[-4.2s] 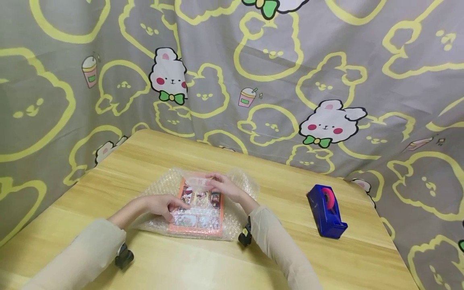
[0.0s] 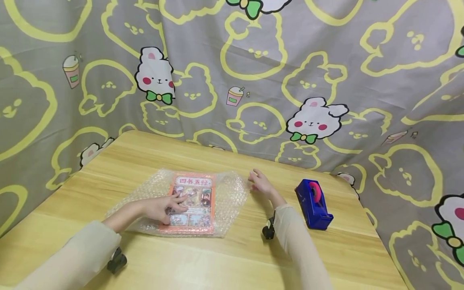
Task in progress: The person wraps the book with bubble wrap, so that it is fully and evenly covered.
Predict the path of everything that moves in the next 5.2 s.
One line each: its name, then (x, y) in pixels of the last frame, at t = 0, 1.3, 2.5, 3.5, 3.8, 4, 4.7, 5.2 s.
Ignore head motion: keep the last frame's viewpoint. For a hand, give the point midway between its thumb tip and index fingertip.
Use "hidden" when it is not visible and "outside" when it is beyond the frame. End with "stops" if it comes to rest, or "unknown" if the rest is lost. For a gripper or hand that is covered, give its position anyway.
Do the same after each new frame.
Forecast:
left hand: (176, 219) (177, 218) (177, 218) (176, 218) (177, 217) (177, 218) (174, 213) (146, 200)
right hand: (252, 171) (224, 182) (204, 180) (193, 185) (191, 189) stops

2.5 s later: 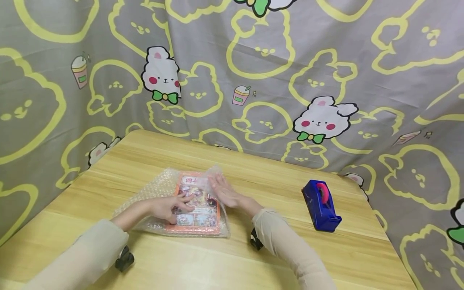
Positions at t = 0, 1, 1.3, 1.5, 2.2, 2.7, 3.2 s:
left hand: (183, 218) (182, 218) (183, 217) (183, 218) (180, 213) (152, 199) (135, 199)
right hand: (210, 180) (199, 185) (197, 189) stops

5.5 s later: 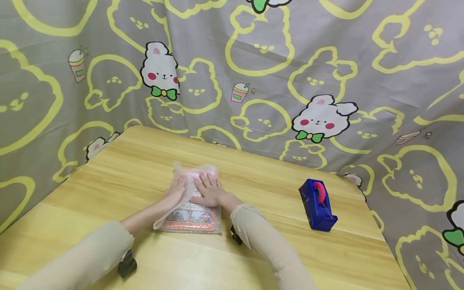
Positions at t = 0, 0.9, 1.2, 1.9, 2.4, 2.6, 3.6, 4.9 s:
left hand: (185, 180) (196, 190) (197, 192) (197, 200) (199, 204) stops
right hand: (191, 188) (200, 176) (201, 181) (205, 197) (206, 199) (210, 202) (335, 200) (333, 212)

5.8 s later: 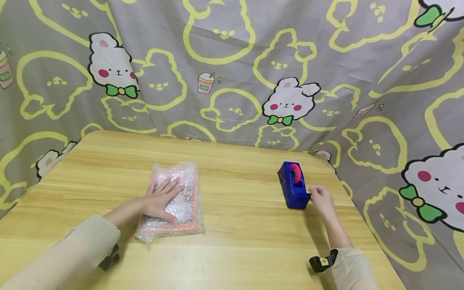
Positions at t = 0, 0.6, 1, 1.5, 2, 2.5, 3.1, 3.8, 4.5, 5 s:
strip of clear tape: (307, 191) (307, 193) (308, 194) (309, 196) (310, 198) (306, 194) (305, 193) (305, 192) (296, 188) (234, 187)
right hand: (313, 189) (314, 191) (316, 202) (310, 213) (315, 198) (308, 194) (307, 195) (308, 194) (298, 182) (237, 177)

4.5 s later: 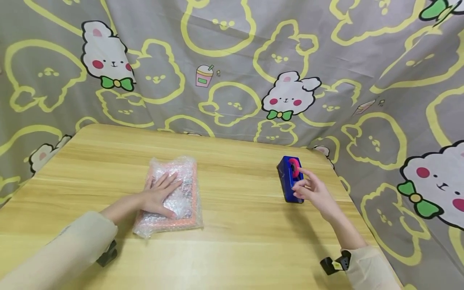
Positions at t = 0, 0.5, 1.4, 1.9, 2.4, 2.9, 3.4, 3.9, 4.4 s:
strip of clear tape: (295, 184) (233, 184) (188, 202) (194, 202) (189, 202) (186, 205) hidden hidden hidden
right hand: (297, 179) (236, 174) (194, 181) (197, 186) (184, 200) (180, 209) (180, 209) (174, 215) (173, 218)

